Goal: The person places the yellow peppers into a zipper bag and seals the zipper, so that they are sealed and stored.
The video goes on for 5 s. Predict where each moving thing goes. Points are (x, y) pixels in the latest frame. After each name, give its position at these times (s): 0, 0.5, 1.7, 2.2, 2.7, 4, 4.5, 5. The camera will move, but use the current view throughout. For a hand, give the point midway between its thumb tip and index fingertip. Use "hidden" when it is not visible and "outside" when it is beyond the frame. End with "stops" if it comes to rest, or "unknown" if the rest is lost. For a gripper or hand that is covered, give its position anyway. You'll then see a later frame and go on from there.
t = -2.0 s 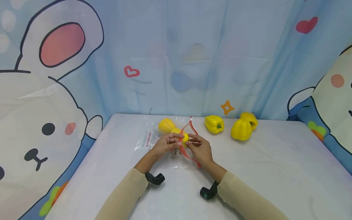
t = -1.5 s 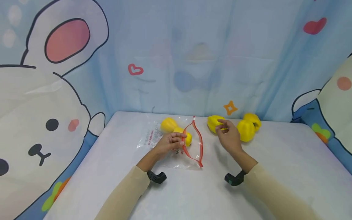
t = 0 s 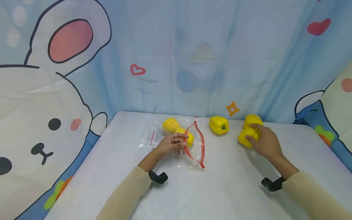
yellow bell pepper: (248, 137) (249, 138) (243, 147) (243, 147) (235, 140) (203, 141) (204, 143) (203, 144)
right hand: (256, 131) (260, 132) (258, 146) (259, 146) (251, 141) (220, 141) stops

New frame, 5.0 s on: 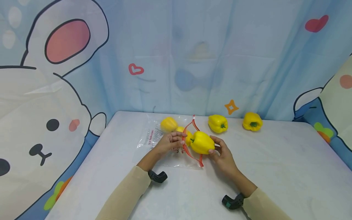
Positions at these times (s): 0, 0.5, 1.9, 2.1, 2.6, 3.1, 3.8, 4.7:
yellow bell pepper: (169, 125) (169, 125) (169, 125) (169, 125) (161, 124) (161, 125) (156, 124) (154, 124)
yellow bell pepper: (184, 136) (184, 136) (178, 133) (177, 134) (172, 133) (171, 133) (169, 131) (169, 130)
yellow bell pepper: (202, 143) (203, 147) (197, 146) (195, 146) (191, 147) (191, 148) (188, 145) (188, 141)
right hand: (217, 142) (218, 145) (211, 145) (209, 145) (206, 147) (207, 148) (204, 145) (203, 144)

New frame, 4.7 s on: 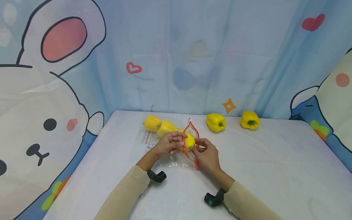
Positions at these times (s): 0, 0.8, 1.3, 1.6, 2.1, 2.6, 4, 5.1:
right hand: (202, 142) (202, 138) (202, 137) (202, 136) (202, 136) (218, 127) (262, 117) (261, 118)

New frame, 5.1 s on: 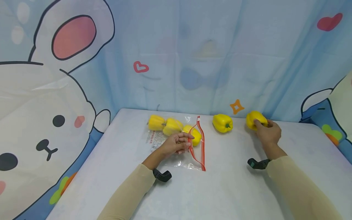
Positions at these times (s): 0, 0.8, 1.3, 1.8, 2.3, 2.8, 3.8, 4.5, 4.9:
yellow bell pepper: (256, 120) (222, 112) (222, 112) (222, 112) (221, 112) (224, 112) (234, 143) (228, 160) (227, 159)
right hand: (269, 120) (253, 116) (231, 111) (235, 108) (229, 112) (232, 113) (240, 142) (239, 155) (239, 156)

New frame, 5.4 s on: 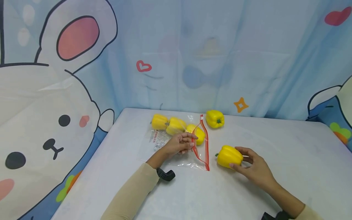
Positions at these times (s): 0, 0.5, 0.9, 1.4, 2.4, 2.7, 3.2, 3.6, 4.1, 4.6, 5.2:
yellow bell pepper: (229, 157) (224, 145) (214, 136) (207, 141) (201, 149) (200, 149) (196, 149) (196, 149) (193, 149) (191, 149) (188, 150)
right hand: (240, 154) (235, 142) (228, 134) (220, 140) (214, 147) (215, 147) (212, 148) (211, 148) (209, 148) (207, 147) (229, 117)

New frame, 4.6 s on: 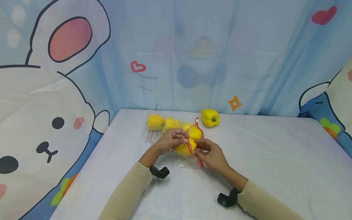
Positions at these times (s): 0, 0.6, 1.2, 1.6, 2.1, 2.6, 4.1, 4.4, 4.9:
yellow bell pepper: (210, 118) (210, 118) (210, 117) (211, 117) (214, 124) (211, 142) (203, 150) (201, 149) (199, 147)
right hand: (203, 145) (224, 115) (220, 112) (223, 112) (226, 120) (225, 136) (216, 146) (214, 146) (214, 144)

